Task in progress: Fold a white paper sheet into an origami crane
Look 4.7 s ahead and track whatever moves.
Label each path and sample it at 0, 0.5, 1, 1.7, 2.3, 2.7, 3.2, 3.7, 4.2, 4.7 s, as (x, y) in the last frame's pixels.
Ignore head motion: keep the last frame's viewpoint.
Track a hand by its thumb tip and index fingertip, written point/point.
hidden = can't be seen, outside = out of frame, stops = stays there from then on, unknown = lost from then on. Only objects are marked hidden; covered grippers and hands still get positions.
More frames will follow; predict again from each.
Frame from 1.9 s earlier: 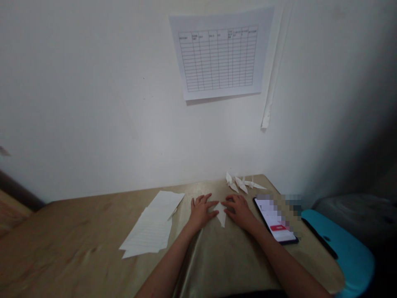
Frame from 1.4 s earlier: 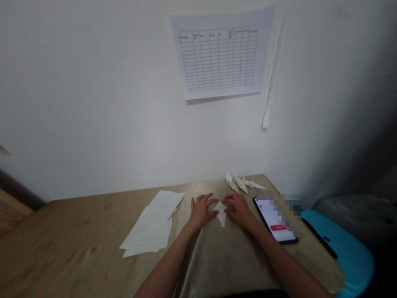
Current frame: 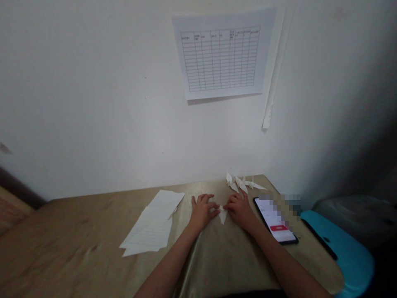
right hand: (229, 208)/(222, 209) (229, 210)/(221, 208) (230, 209)/(225, 207) (230, 208)/(228, 208) (229, 209)/(229, 207) (231, 207)/(228, 202) (228, 208)/(224, 206) stops

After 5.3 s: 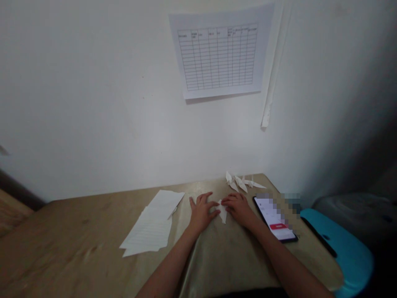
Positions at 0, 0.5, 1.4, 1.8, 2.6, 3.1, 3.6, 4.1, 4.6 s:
left hand: (218, 212)/(219, 206) (216, 210)/(216, 207) (216, 215)/(218, 204) (217, 218)/(217, 214) (219, 217)/(217, 215) (220, 214)/(218, 213) (218, 208)/(219, 209) (219, 212)/(217, 207) (217, 212)/(217, 206)
right hand: (228, 208)/(221, 204) (229, 208)/(221, 205) (231, 211)/(224, 210) (230, 211)/(223, 211) (227, 216)/(224, 212) (225, 224)/(224, 212) (224, 219)/(223, 211) (229, 210)/(224, 206) (232, 210)/(223, 201)

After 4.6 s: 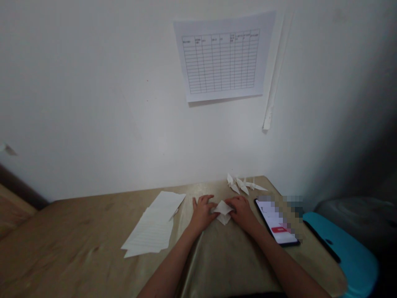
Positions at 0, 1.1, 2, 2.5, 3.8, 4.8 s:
left hand: (218, 214)/(219, 208) (216, 211)/(217, 208) (218, 210)/(217, 208) (216, 212)/(218, 206) (216, 213)/(217, 207) (226, 224)/(217, 202)

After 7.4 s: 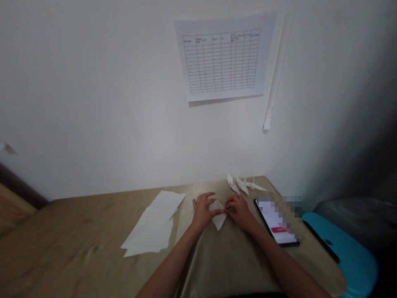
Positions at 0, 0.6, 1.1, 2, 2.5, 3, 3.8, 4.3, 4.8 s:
right hand: (225, 210)/(224, 211) (223, 209)/(222, 211) (222, 210)/(221, 211) (222, 208)/(221, 208) (224, 211)/(224, 212) (223, 209)/(222, 211) (222, 208)/(221, 209) (227, 209)/(223, 209) (233, 204)/(230, 205)

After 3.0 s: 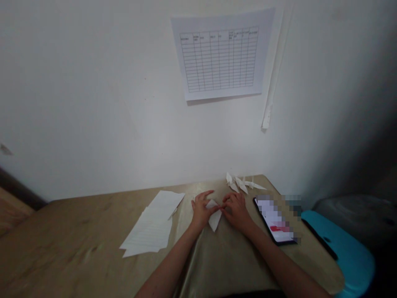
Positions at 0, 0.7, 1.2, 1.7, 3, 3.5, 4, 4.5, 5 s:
folded white origami paper: (215, 217) (214, 217) (217, 215) (221, 209) (221, 213) stops
right hand: (222, 209)/(222, 210) (222, 208)/(220, 209) (226, 208)/(222, 208) (232, 203)/(229, 204) (228, 208)/(226, 208) (227, 209)/(227, 208) (217, 215)/(224, 206) (219, 223)/(223, 207) (221, 232)/(223, 206)

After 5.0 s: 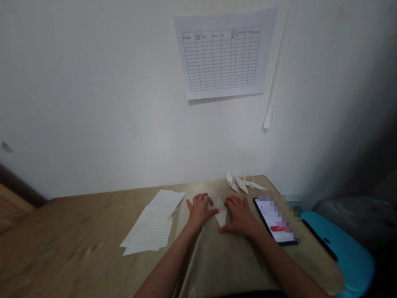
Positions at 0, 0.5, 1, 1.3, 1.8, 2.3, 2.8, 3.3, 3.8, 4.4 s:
folded white origami paper: (221, 213) (220, 212) (221, 213) (221, 213) (217, 207) (217, 206) (218, 203) stops
left hand: (216, 211)/(213, 206) (219, 217)/(213, 206) (217, 210)/(213, 206) (215, 209)/(214, 206) (212, 209)/(210, 195) (209, 208)/(208, 193) (218, 213)/(223, 203) (221, 211)/(223, 201) (221, 209)/(221, 199) (214, 205)/(215, 195)
right hand: (220, 232)/(223, 206) (222, 221)/(224, 207) (223, 222)/(224, 207) (223, 221)/(225, 205) (229, 210)/(225, 209) (225, 214)/(222, 212) (227, 210)/(226, 205) stops

